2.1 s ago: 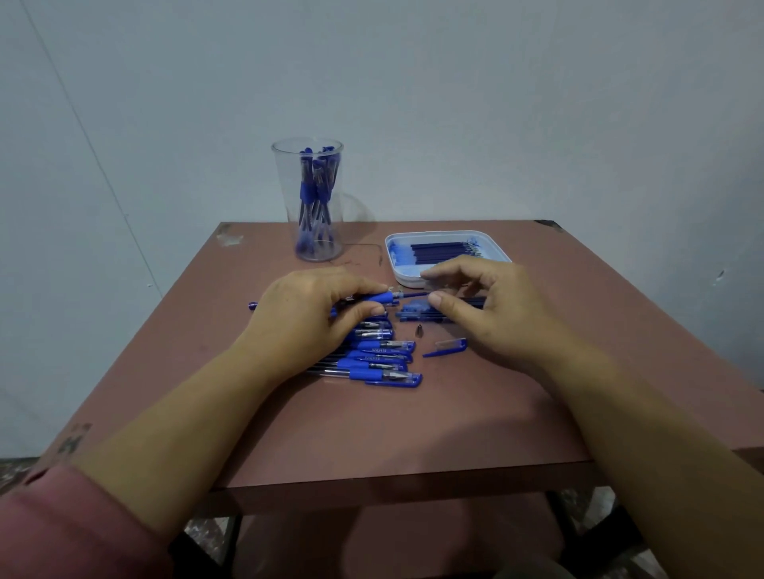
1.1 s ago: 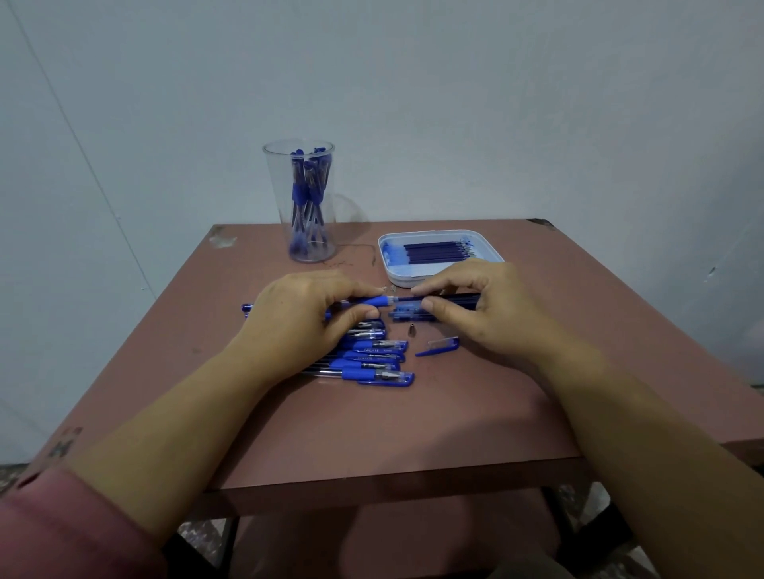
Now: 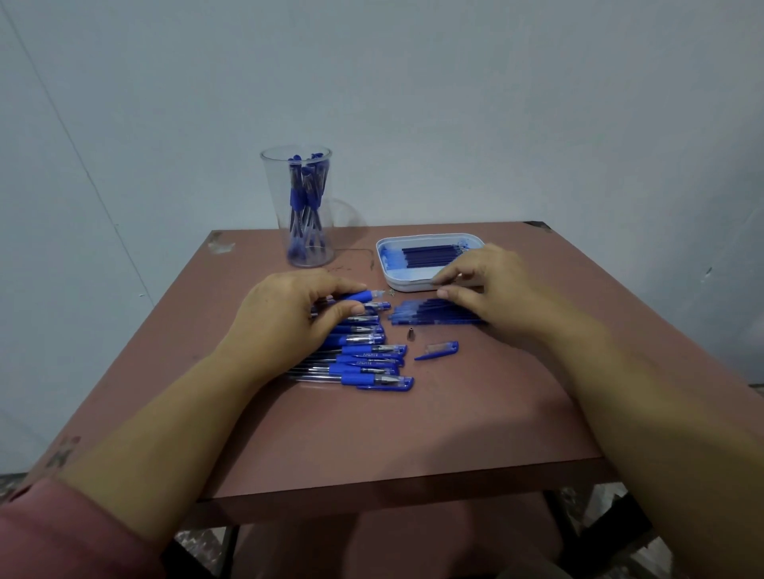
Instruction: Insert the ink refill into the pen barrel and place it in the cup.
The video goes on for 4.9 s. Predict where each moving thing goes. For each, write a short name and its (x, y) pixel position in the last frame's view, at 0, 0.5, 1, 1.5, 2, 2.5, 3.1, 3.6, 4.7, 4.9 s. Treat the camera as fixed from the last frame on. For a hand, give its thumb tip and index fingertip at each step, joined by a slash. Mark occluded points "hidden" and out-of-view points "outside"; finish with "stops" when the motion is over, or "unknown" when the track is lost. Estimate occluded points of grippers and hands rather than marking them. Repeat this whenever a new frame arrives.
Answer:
blue ink refill: hidden hidden (424, 262) (428, 288) (427, 292) (433, 303) (419, 298) (401, 303) (394, 299) (391, 302)
metal pen tip cone: (411, 334) (411, 334) (411, 334) (411, 334) (411, 334) (411, 334) (411, 334) (411, 334) (410, 297) (398, 302)
left hand: (363, 302)/(363, 281) (359, 303)/(363, 284) (358, 303)/(365, 284) (357, 303)/(361, 283) (354, 300)/(361, 280) (367, 311)/(374, 294) (366, 308)/(373, 289) (366, 309)/(376, 291) (368, 306)/(375, 287) (372, 310)/(382, 292)
right hand: (438, 288)/(429, 283) (431, 269)/(418, 256) (428, 261)/(427, 263) (435, 294)/(427, 288) (432, 299)/(426, 294) (413, 306)/(398, 297) (420, 307)/(414, 285) (414, 305)/(412, 303) (412, 303)/(411, 295) (400, 314)/(401, 300)

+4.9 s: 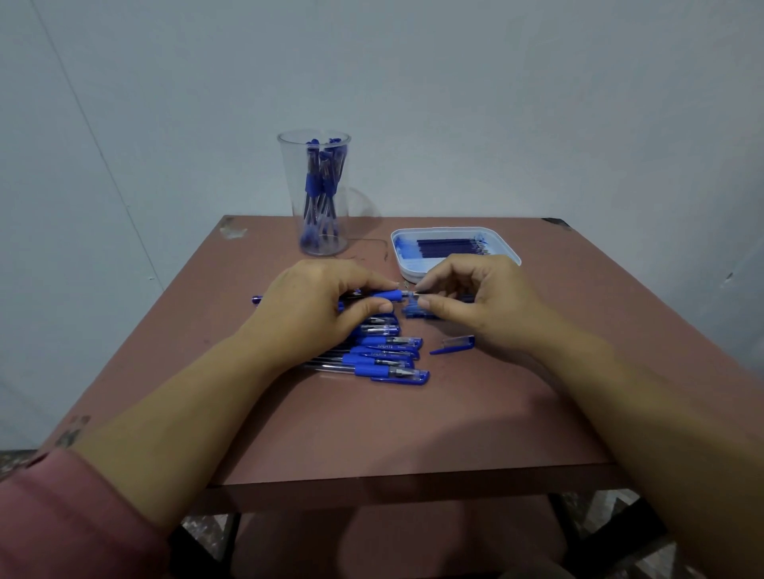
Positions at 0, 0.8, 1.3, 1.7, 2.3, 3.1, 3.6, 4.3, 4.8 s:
clear pen barrel with blue grip: (365, 296) (368, 297) (368, 296) (369, 297) (373, 296) (364, 293) (375, 298) (397, 200) (341, 93)
pen cap with blue clip: (455, 345) (455, 345) (455, 345) (455, 345) (455, 345) (455, 319) (426, 295) (451, 176) (386, 72)
left hand: (388, 301)/(399, 282) (390, 302)/(400, 284) (388, 301)/(398, 283) (389, 301)/(398, 282) (394, 298)/(401, 280) (382, 299)/(387, 279) (396, 298)/(398, 282) (356, 336)/(347, 289) (352, 335)/(351, 288)
right hand: (417, 305)/(419, 291) (410, 305)/(412, 285) (407, 300)/(403, 283) (408, 301)/(408, 286) (409, 294)/(412, 296) (451, 316)/(454, 312) (411, 298)/(414, 292) (434, 181)/(432, 174) (377, 77)/(402, 59)

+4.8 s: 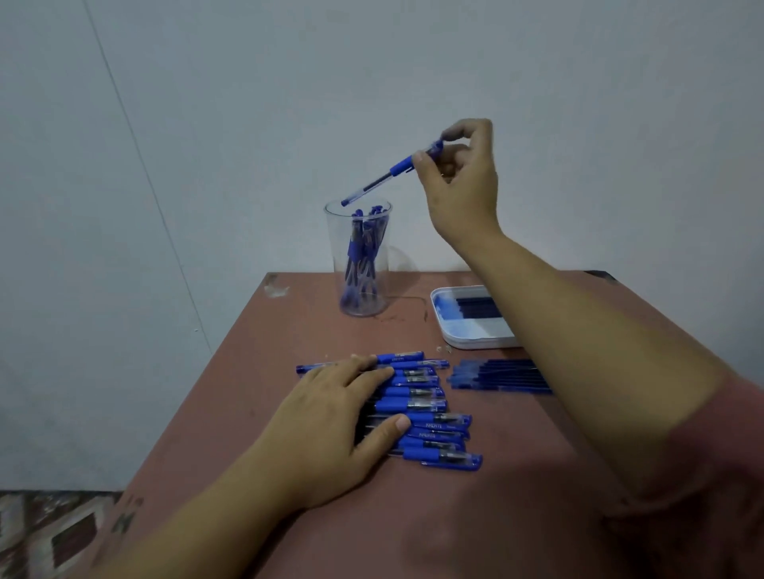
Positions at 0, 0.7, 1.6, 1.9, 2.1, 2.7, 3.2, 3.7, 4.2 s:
clear pen barrel with blue grip: (389, 175) (364, 256) hidden hidden hidden hidden hidden hidden hidden
clear pen barrel with blue grip: (375, 359) (375, 359) (380, 359) (425, 345) (440, 365) (432, 378) (420, 374) (435, 385) (437, 390)
pen cap with blue clip: (409, 356) (409, 356) (416, 357) (465, 344) (484, 362) (509, 364) (505, 432) stops
metal pen tip cone: hidden hidden hidden hidden hidden (463, 373) (454, 373) (466, 384) (469, 389)
left hand: (402, 416)/(396, 357) (404, 415)/(396, 358) (404, 415)/(395, 361) (417, 387)/(420, 331) (439, 376)/(456, 346) (426, 376)/(463, 350) (418, 376)/(430, 360) (439, 385)/(445, 368) (443, 388)/(446, 369)
right hand: (422, 157)/(446, 140) (391, 213)/(384, 200) (431, 352)/(418, 342) (471, 336)/(460, 331) (490, 359)/(485, 353) (504, 362)/(501, 362) (507, 428)/(508, 427) (465, 380)/(461, 383) (467, 386)/(462, 382)

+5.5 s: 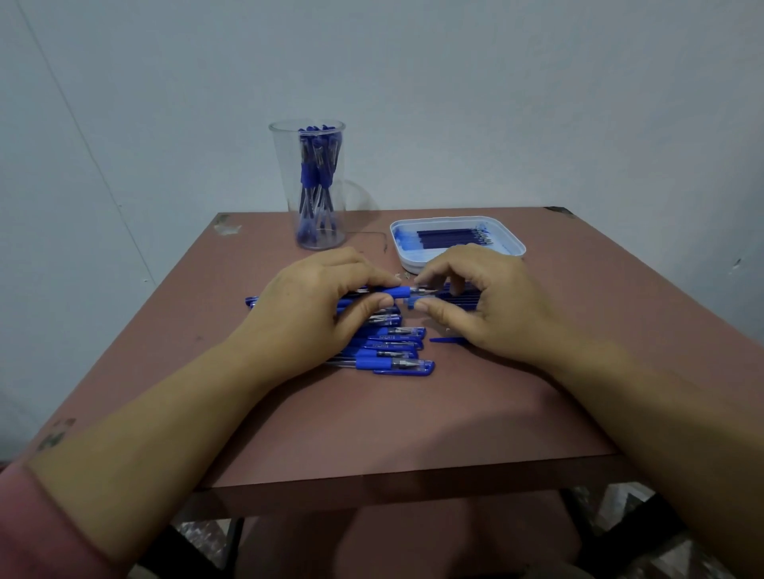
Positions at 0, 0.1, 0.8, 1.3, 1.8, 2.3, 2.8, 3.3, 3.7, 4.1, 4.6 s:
clear pen barrel with blue grip: (372, 294) (373, 292) (373, 292) (374, 292) (375, 291) (380, 286) (381, 287) (381, 290) (381, 289) (380, 286) (368, 279)
metal pen tip cone: (419, 290) (420, 289) (420, 289) (418, 289) (418, 289) (441, 304) (440, 318) stops
blue ink refill: hidden hidden hidden hidden hidden (412, 286) (425, 286) (430, 287) (433, 287) (442, 286) (461, 286)
left hand: (388, 292)/(400, 277) (388, 290)/(398, 276) (387, 290)/(398, 275) (389, 291)/(398, 277) (387, 290)/(394, 278) (373, 281)/(377, 276) (384, 283)/(389, 276) (381, 286)/(386, 277) (382, 287)/(387, 278) (380, 285)/(385, 276) (362, 280)/(370, 267)
right hand: (417, 298)/(420, 280) (418, 300)/(419, 274) (420, 296)/(419, 280) (423, 283)/(418, 286) (418, 292)/(416, 282) (447, 295)/(435, 302) (440, 294)/(431, 277) (437, 290)/(429, 275) (433, 293)/(423, 277) (437, 291)/(427, 282) (473, 282)/(462, 278)

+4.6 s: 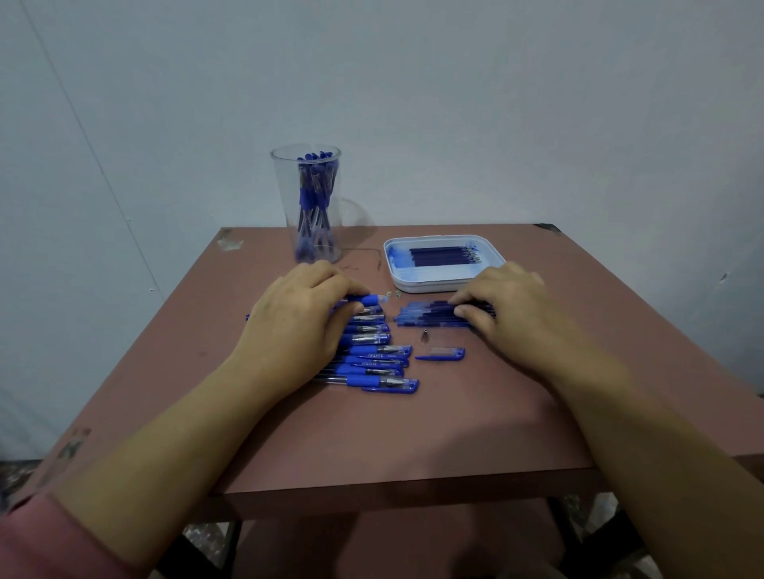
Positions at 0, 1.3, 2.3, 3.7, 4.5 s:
blue ink refill: hidden (437, 262) (440, 282) (426, 304) (420, 303)
right hand: (457, 302)/(448, 298) (442, 268)/(434, 259) (455, 282)/(441, 281) (429, 313)/(421, 287) (431, 309)/(426, 293)

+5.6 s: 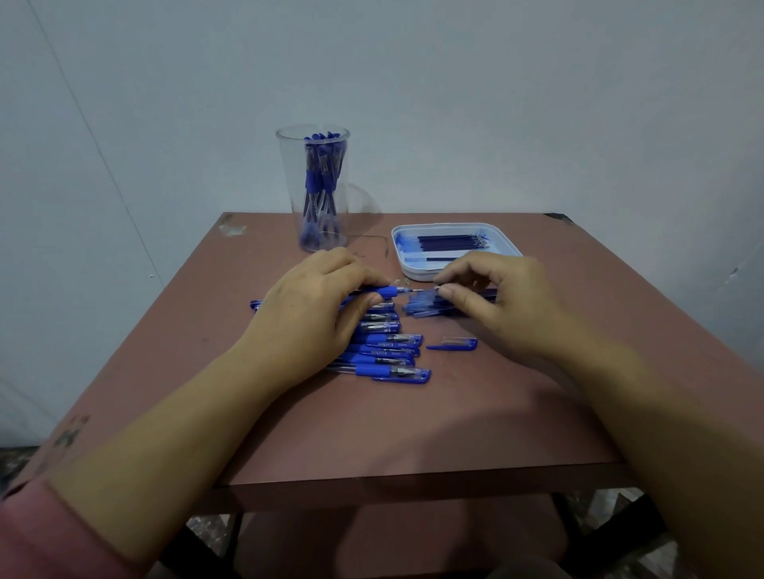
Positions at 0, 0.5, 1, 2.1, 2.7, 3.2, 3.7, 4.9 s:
clear pen barrel with blue grip: (374, 293) (381, 296) (382, 295) (385, 298) (388, 299) (378, 291) (378, 290) (383, 296)
pen cap with blue clip: (455, 344) (455, 344) (455, 344) (455, 344) (455, 344) (455, 344) (457, 304) (425, 294)
metal pen tip cone: (437, 289) (420, 295) (414, 294) (415, 297) (418, 299) (413, 289) stops
right hand: (441, 288)/(436, 283) (419, 303)/(416, 286) (418, 294)/(416, 289) (420, 294)/(417, 294) (415, 302)/(416, 289) (455, 318)/(459, 302) (456, 312)/(455, 308) (414, 299)/(411, 288)

